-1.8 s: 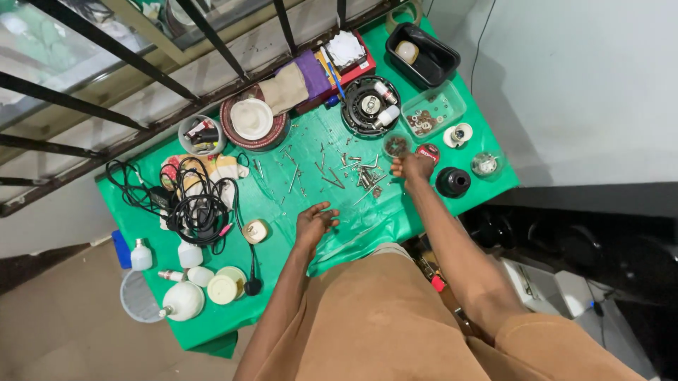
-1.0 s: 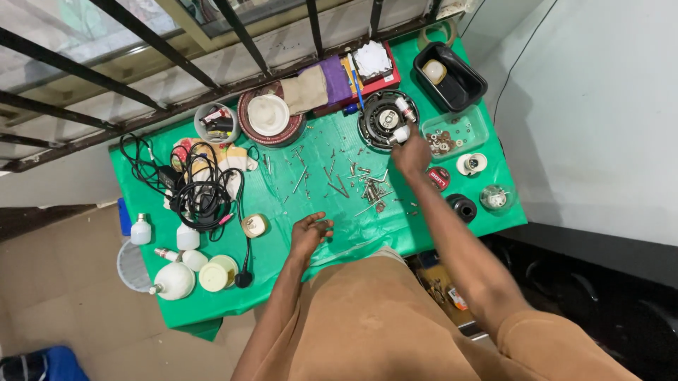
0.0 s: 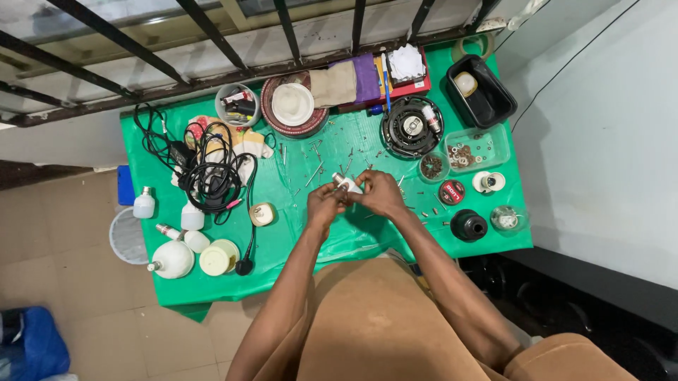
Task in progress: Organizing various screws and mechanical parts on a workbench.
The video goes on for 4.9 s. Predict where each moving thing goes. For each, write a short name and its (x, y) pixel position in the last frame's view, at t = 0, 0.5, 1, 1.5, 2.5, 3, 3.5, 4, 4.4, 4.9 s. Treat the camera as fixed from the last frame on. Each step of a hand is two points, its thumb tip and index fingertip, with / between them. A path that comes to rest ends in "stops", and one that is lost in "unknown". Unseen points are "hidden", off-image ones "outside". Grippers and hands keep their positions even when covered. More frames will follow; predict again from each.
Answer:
small white LED bulb: (346, 184) (337, 195) (332, 193) (327, 189) (343, 82) stops
slim white bulb with red label: (430, 117) (429, 116) (416, 108) (361, 85) stops
round black recoil starter housing: (412, 127) (412, 127) (412, 127) (412, 127) (412, 127) (412, 127) (412, 127) (412, 127) (409, 136) (364, 188)
left hand: (344, 188)/(345, 187) (334, 194)/(334, 194) (327, 192)/(327, 190) (320, 187)/(320, 187) (310, 205)/(311, 201) (321, 208)/(321, 204) (337, 205)/(337, 200) (336, 207)/(336, 202) (340, 206)/(339, 201) (339, 190)/(346, 188)
right hand: (350, 197)/(360, 188) (427, 127)/(437, 120) (418, 116)/(427, 119) (361, 92)/(370, 93) (337, 89)/(349, 84) (395, 117)/(403, 120) (442, 146)/(447, 148) (438, 150)/(442, 155) (430, 156)/(429, 163) (383, 212)/(386, 222)

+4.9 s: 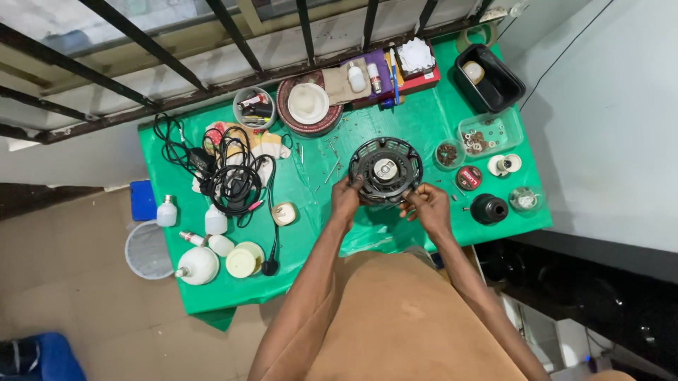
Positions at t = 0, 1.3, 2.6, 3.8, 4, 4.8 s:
round black recoil starter housing: (386, 170) (362, 192) (359, 192) (360, 182) stops
left hand: (361, 176)/(367, 174) (338, 190)/(342, 189) (333, 185)/(332, 188) (335, 196)/(330, 168) (339, 197)/(334, 170) (329, 198)/(325, 171)
right hand: (408, 192)/(412, 201) (375, 185)/(380, 189) (371, 199)/(379, 192) (394, 189)/(395, 168) (360, 186)/(361, 169) (392, 161)/(396, 166)

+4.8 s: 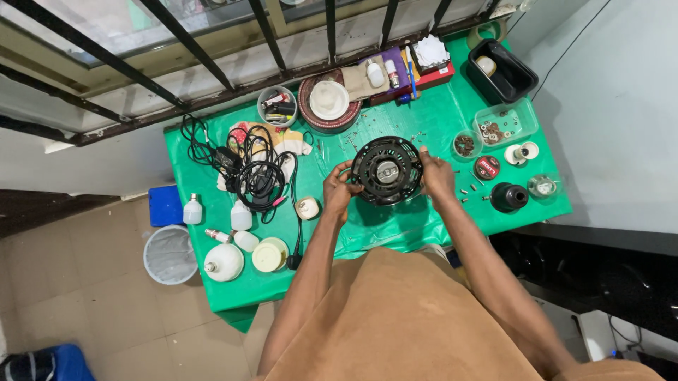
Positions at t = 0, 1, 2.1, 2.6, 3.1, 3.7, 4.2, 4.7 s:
round black recoil starter housing: (387, 170) (390, 169) (399, 184) (392, 171) (387, 175) (393, 171) (394, 172) (390, 167)
left hand: (359, 188)/(355, 162) (357, 189)/(364, 162) (361, 189)/(359, 182) (362, 173)/(365, 164) (359, 179)/(363, 173) (361, 176)/(368, 179) (374, 169)/(370, 159) (367, 168)/(365, 149)
right hand: (422, 150)/(424, 156) (417, 178)/(414, 146) (416, 175)/(419, 174) (421, 160)/(402, 179) (421, 153)/(404, 185) (428, 146)/(412, 164) (412, 166)/(399, 166) (411, 170)/(403, 162)

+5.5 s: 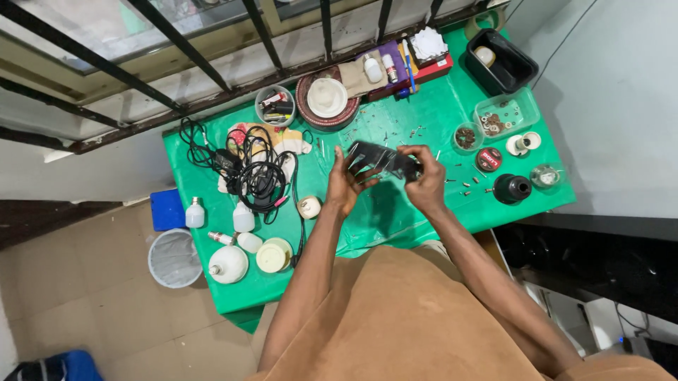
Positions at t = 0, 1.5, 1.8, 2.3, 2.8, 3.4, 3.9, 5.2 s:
round black recoil starter housing: (383, 162) (397, 164) (389, 168) (395, 164) (396, 170) (393, 160) (397, 156) (455, 94)
left hand: (336, 148)/(364, 150) (333, 144)/(369, 141) (344, 144)/(381, 145) (337, 143)/(376, 144) (350, 145)/(378, 148) (362, 157)/(370, 163) (370, 165)/(373, 161) (385, 173)/(384, 170)
right hand: (408, 172)/(408, 151) (422, 149)/(407, 149) (416, 149)/(404, 146) (422, 149)/(409, 147) (423, 151)/(411, 150) (421, 159)/(399, 166) (420, 168)/(419, 171) (456, 114)/(451, 119)

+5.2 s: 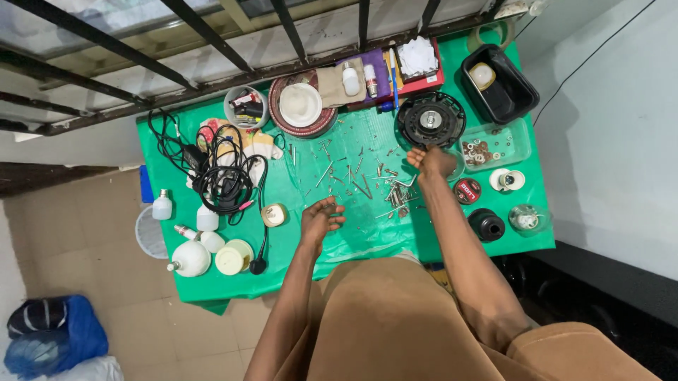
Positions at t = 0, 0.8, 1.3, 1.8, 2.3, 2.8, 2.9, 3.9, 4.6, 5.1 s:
round black recoil starter housing: (430, 121) (358, 187) (240, 275) (153, 286) (147, 294) (185, 283) (188, 278) (231, 279) (250, 246) (246, 231)
cream square plug adapter: (274, 215) (274, 215) (274, 215) (274, 215) (274, 215) hidden hidden (256, 220) (282, 211) (261, 234)
left hand: (332, 205)/(335, 200) (313, 236)/(316, 233) (264, 273)/(265, 262) (198, 285)/(200, 279) (198, 291)/(199, 284) (223, 281)/(226, 276) (227, 278)/(229, 272) (258, 286)/(258, 281) (275, 253)/(275, 249) (260, 236)/(262, 237)
right hand: (428, 144)/(423, 147) (386, 205)/(379, 208) (299, 260)/(302, 266) (251, 262)/(250, 259) (271, 246)/(272, 245) (312, 224)/(307, 222) (303, 248)/(295, 250) (261, 218)/(273, 214) (297, 209)/(299, 212) (280, 230)/(283, 235)

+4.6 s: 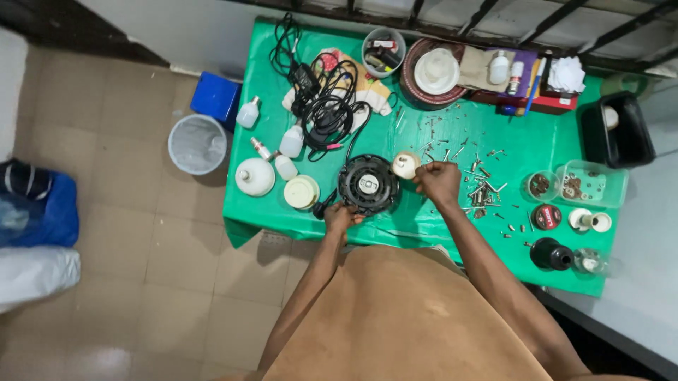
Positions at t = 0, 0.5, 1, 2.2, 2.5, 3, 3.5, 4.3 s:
round black recoil starter housing: (369, 184) (358, 171) (362, 158) stops
cream square plug adapter: (405, 165) (378, 178) (359, 164) (364, 156) stops
left hand: (355, 206)/(355, 203) (340, 186)/(340, 188) (345, 192)/(348, 196) (337, 198)/(339, 195) (337, 200)/(338, 197) (337, 201)/(337, 198) (338, 200)/(338, 197) (340, 206)/(340, 203)
right hand: (419, 169)/(417, 173) (391, 183)/(390, 189) (371, 165)/(377, 171) (372, 121)/(377, 116) (376, 117)/(380, 117) (379, 105)/(382, 105) (375, 107)/(374, 106) (400, 135)/(401, 140)

